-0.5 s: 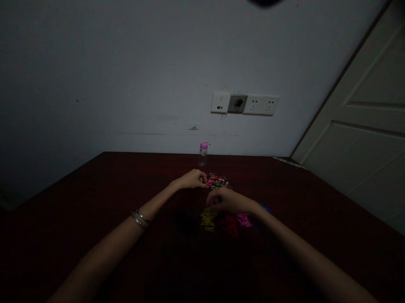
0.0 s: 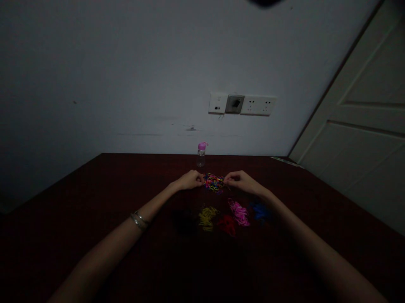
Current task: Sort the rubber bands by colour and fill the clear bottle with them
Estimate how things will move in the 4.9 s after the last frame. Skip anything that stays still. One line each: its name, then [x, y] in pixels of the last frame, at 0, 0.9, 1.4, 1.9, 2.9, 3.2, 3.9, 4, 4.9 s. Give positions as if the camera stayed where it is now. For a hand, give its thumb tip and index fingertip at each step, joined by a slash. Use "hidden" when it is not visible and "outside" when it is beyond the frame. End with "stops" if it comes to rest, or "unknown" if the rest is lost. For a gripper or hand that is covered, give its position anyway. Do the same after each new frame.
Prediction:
blue rubber band: hidden hidden hidden hidden hidden [229, 182] [220, 182] stops
left hand: [202, 184]/[203, 185] [244, 196]/[247, 198] [220, 181]/[222, 182] [213, 191]/[215, 191] [215, 192]/[217, 194] [215, 191]/[217, 194] [216, 183]/[217, 185] stops
right hand: [225, 183]/[224, 184] [244, 171]/[242, 172] [238, 182]/[233, 181] [233, 187]/[225, 186] [234, 183]/[228, 182] [234, 183]/[228, 181] [226, 186]/[217, 180] [225, 187]/[216, 181] [223, 186]/[221, 185]

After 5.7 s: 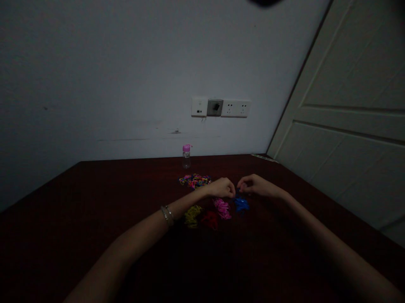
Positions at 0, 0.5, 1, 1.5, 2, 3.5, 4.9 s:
left hand: [231, 197]/[234, 198] [207, 186]/[209, 186] [182, 192]/[184, 193] [200, 194]/[201, 196] [194, 188]/[197, 189] [173, 183]/[176, 183] [166, 211]/[170, 212]
right hand: [242, 191]/[238, 190] [230, 187]/[225, 185] [217, 184]/[211, 182] [207, 202]/[200, 199] [212, 192]/[207, 191] [180, 210]/[179, 211] [186, 182]/[186, 182]

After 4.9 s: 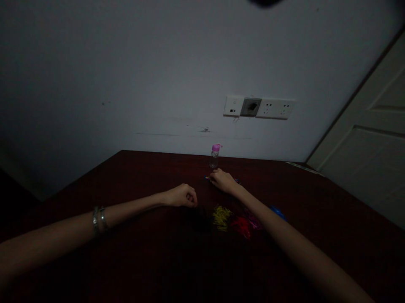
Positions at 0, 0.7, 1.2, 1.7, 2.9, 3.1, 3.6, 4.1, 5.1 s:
left hand: [194, 206]/[197, 207] [195, 202]/[194, 205] [210, 181]/[212, 179] [206, 174]/[207, 173] [209, 190]/[206, 190] [208, 189]/[206, 190] [222, 203]/[222, 202] [224, 193]/[221, 192] [224, 210]/[224, 209]
right hand: [212, 180]/[211, 181] [216, 175]/[214, 176] [225, 184]/[222, 183] [227, 211]/[224, 209] [235, 194]/[232, 194] [237, 189]/[235, 189] [239, 192]/[234, 193] [251, 197]/[244, 198] [241, 191]/[241, 192]

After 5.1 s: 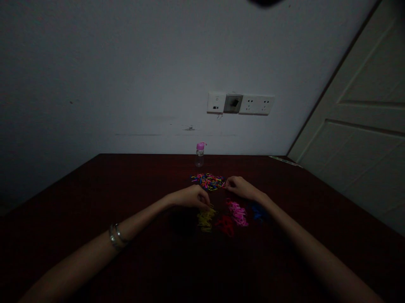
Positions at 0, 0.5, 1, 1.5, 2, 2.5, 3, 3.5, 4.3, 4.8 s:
bunch of blue rubber bands: [258, 213] [258, 213] [258, 213] hidden hidden hidden [256, 208] [262, 204] [264, 213] [265, 202]
left hand: [208, 210]/[209, 209] [222, 206]/[223, 204] [223, 204]/[224, 203] [224, 202]/[225, 202] [220, 208]/[223, 209] [228, 220]/[226, 219] [229, 208]/[231, 208] [230, 196]/[229, 197] [231, 197]/[230, 198] [223, 190]/[224, 194]
right hand: [227, 188]/[227, 189] [238, 195]/[236, 197] [242, 202]/[237, 204] [241, 212]/[236, 213] [247, 227]/[226, 201] [242, 219]/[231, 209] [259, 218]/[243, 200] [262, 212]/[258, 209] [265, 221]/[258, 215] [239, 222]/[232, 215]

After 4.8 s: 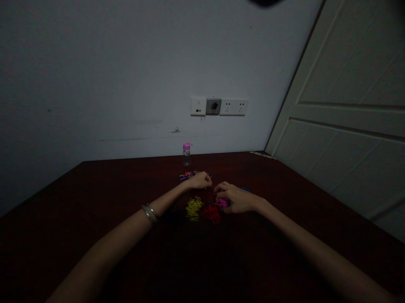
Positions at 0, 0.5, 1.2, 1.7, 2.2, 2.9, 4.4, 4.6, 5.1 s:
bunch of pink rubber bands: [223, 203] [229, 198] stops
bunch of blue rubber bands: [245, 190] hidden hidden [245, 194] [248, 198] stops
left hand: [210, 185]/[211, 189] [197, 181]/[197, 184] [197, 186]/[199, 188] [218, 187]/[220, 189] [221, 200]/[217, 197] [221, 189]/[222, 190] [181, 166]/[183, 168] [181, 174]/[182, 175] [182, 180]/[183, 180]
right hand: [225, 211]/[218, 205] [231, 204]/[229, 201] [219, 197]/[216, 198] [240, 196]/[234, 190] [243, 195]/[242, 193] [250, 198]/[247, 197] [215, 177]/[214, 179] [228, 185]/[225, 188] [206, 186]/[204, 185]

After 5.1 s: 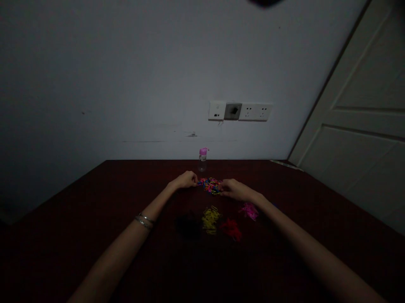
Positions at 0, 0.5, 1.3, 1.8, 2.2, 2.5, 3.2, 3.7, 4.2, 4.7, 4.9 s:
yellow rubber band: hidden hidden hidden hidden hidden hidden hidden [216, 192] [210, 204] [211, 208] hidden
left hand: [196, 185]/[197, 185] [196, 185]/[198, 186] [203, 188]/[203, 188] [204, 188]/[205, 189] [241, 200]/[242, 199] [218, 181]/[218, 183] [200, 176]/[200, 179] [199, 177]/[200, 179] [200, 182]/[202, 183] [203, 185]/[203, 186] [202, 185]/[202, 186]
right hand: [222, 194]/[220, 193] [220, 192]/[219, 191] [212, 206]/[213, 206] [203, 209]/[200, 207] [244, 170]/[242, 171] [235, 183]/[231, 183] [218, 194]/[216, 195] [219, 192]/[219, 194] [214, 204]/[213, 207] [217, 211]/[213, 209] [218, 209]/[215, 209]

